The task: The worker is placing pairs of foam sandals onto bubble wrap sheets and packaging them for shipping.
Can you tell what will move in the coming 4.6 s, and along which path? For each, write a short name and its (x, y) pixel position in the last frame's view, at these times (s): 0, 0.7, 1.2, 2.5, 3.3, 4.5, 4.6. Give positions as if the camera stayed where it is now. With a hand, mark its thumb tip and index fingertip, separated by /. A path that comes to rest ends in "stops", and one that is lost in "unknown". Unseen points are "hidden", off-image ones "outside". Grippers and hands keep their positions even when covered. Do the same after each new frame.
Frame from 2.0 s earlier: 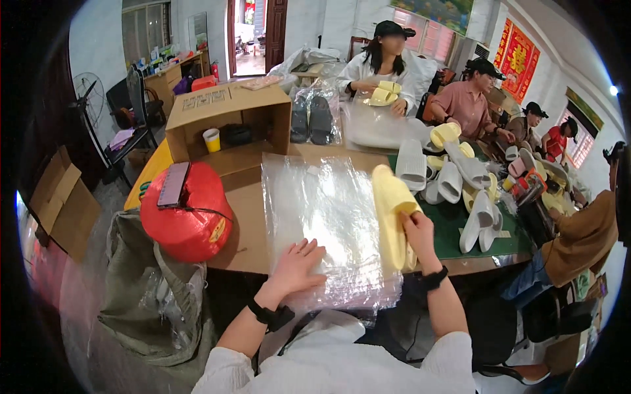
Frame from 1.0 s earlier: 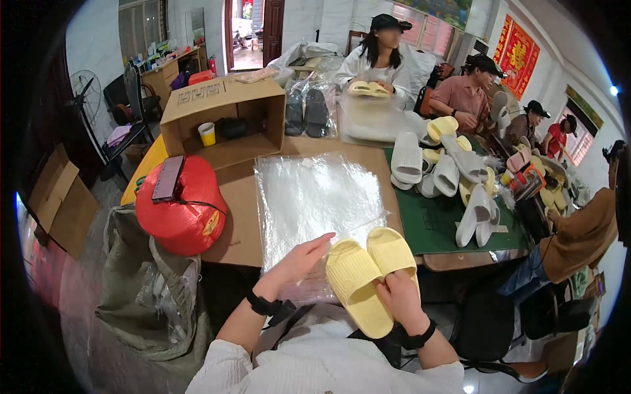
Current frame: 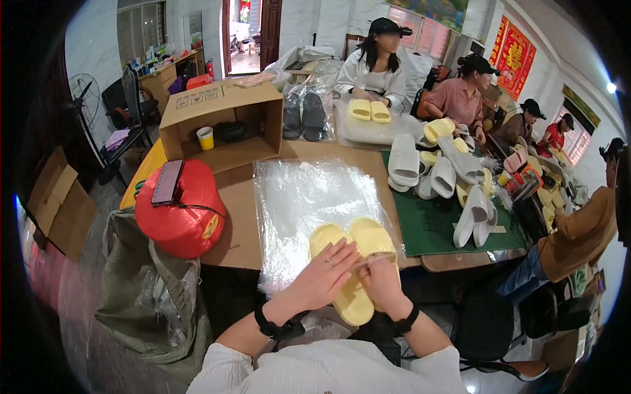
pair of yellow foam sandals: (353, 260) (327, 209) (330, 220) (330, 220) (339, 232) (321, 218) (321, 218)
clear plastic bag: (320, 219) (327, 225) (326, 226) (329, 225) (333, 226) (318, 218) (318, 218)
left hand: (346, 275)/(358, 253) (325, 281)/(346, 267) (275, 266)/(265, 248) (270, 256)/(274, 261) (290, 262)/(281, 264) (297, 243)/(292, 238) (297, 242)/(291, 238)
right hand: (358, 269)/(365, 268) (323, 217)/(325, 210) (364, 322)/(356, 315) (395, 244)/(390, 246) (378, 262)/(383, 257) (342, 248)/(357, 246) (341, 248)/(356, 245)

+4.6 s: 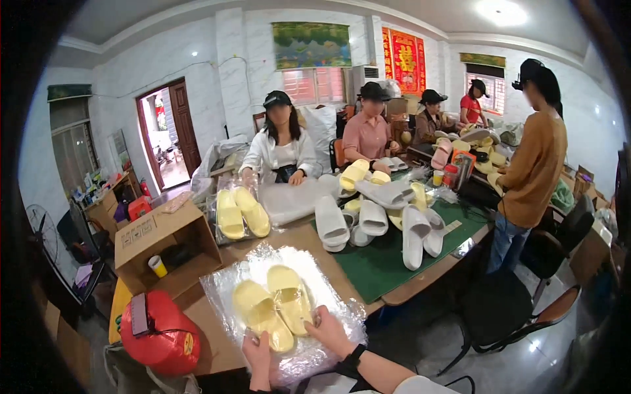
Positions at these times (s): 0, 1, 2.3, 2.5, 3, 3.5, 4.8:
pair of yellow foam sandals: (274, 306) (276, 306) (275, 308) (272, 311) (278, 310) (273, 303) (171, 332)
clear plastic bag: (274, 306) (276, 304) (273, 308) (270, 309) (276, 310) (275, 302) (174, 330)
left hand: (266, 333)/(261, 331) (265, 334)/(257, 326) (264, 334)/(258, 327) (267, 332)/(258, 325) (265, 331)/(260, 325) (266, 342)/(261, 327) (185, 384)/(175, 372)
right hand: (306, 323)/(319, 315) (305, 324)/(318, 315) (292, 348)/(322, 290) (269, 286)/(303, 238) (318, 323)/(341, 291) (311, 334)/(312, 323) (318, 333)/(316, 308)

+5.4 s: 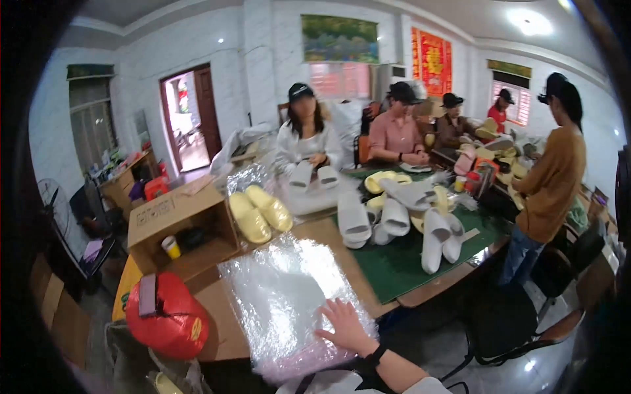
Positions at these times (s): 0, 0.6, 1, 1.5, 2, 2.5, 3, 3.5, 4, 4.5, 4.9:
pair of gray foam sandals: (441, 239) (441, 239) (441, 239) (441, 239) (441, 239) (444, 238) (361, 230) (312, 290) (312, 291) (304, 296) (311, 294)
left hand: (186, 362)/(183, 352) outside outside (169, 380)/(166, 382) (302, 344)/(294, 322) stops
right hand: (315, 331)/(323, 307) (315, 330)/(321, 306) (315, 331)/(321, 307) (317, 329)/(323, 306) (411, 260)/(439, 251) (422, 258)/(437, 245) (367, 285)/(380, 254) (322, 335)/(312, 306) (326, 300)/(337, 277) (305, 301)/(308, 286) (314, 290)/(323, 289)

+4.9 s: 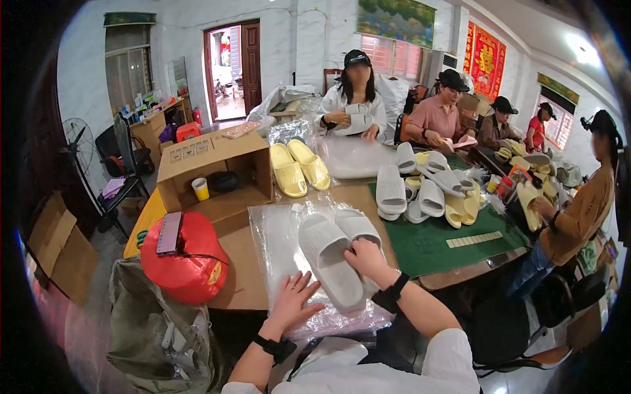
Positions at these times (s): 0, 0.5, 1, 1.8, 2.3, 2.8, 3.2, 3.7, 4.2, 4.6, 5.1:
pair of gray foam sandals: (342, 256) (368, 269) (418, 281) (420, 282) (416, 285) (410, 287) (355, 312) (370, 306) (341, 258) (322, 245) (321, 256)
clear plastic bag: (311, 266) (311, 266) (311, 266) (320, 264) (321, 266) (318, 265) (314, 259) (316, 263) (328, 264) (320, 262) (320, 260)
left hand: (323, 306)/(317, 283) (324, 315)/(319, 283) (327, 306)/(329, 288) (332, 301)/(331, 289) (310, 280)/(321, 281) (327, 308)/(326, 295) (316, 281)/(317, 277) (338, 291)/(343, 283) (347, 300)/(356, 292) (311, 299)/(311, 277) (269, 299)/(267, 279)
right hand: (345, 253)/(352, 254) (365, 267)/(374, 270) (423, 287)/(420, 287) (428, 289)/(426, 279) (423, 294)/(424, 283) (411, 299)/(413, 288) (368, 330)/(369, 313) (368, 316)/(376, 314) (342, 272)/(349, 269) (319, 259)/(330, 244) (388, 281)/(384, 266)

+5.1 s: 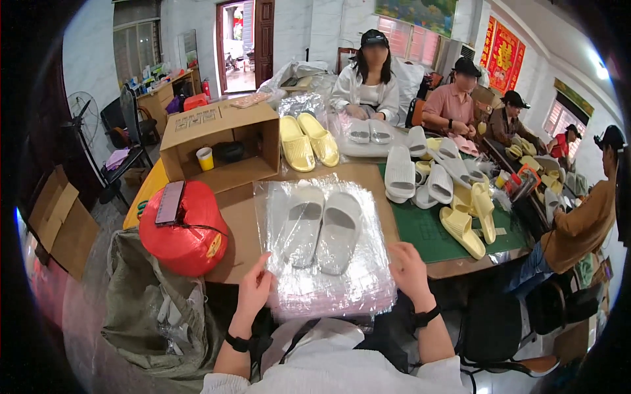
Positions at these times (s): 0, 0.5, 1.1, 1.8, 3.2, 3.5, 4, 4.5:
pair of gray foam sandals: (323, 230) (323, 230) (331, 240) (331, 234) stops
left hand: (268, 275)/(268, 255) (281, 298)/(285, 283) (284, 267)/(283, 279) (288, 268)/(280, 254) unknown
right hand: (391, 266)/(389, 250) (385, 269)/(382, 270) (385, 259)/(388, 266) (326, 294)/(326, 267) (353, 265)/(356, 253) (348, 263)/(351, 261) stops

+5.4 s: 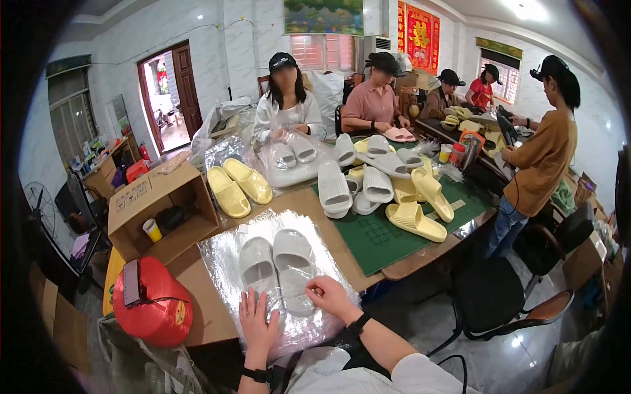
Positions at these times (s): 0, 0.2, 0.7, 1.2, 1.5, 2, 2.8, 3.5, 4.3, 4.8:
pair of gray foam sandals: (278, 273) (278, 273) (278, 273) (278, 273) (276, 268) (291, 257) (90, 346) (168, 380) hidden hidden
clear plastic bag: (278, 277) (278, 277) (278, 277) (278, 277) (275, 273) (288, 265) (91, 346) (169, 380) hidden hidden
right hand: (307, 292)/(309, 288) (307, 292)/(309, 288) (308, 291)/(310, 288) (309, 292)/(311, 290) (308, 291)/(312, 286) (322, 297)/(326, 280) (317, 306)/(318, 299) (316, 307)/(316, 299) (310, 311)/(309, 302) (349, 289)/(330, 281)

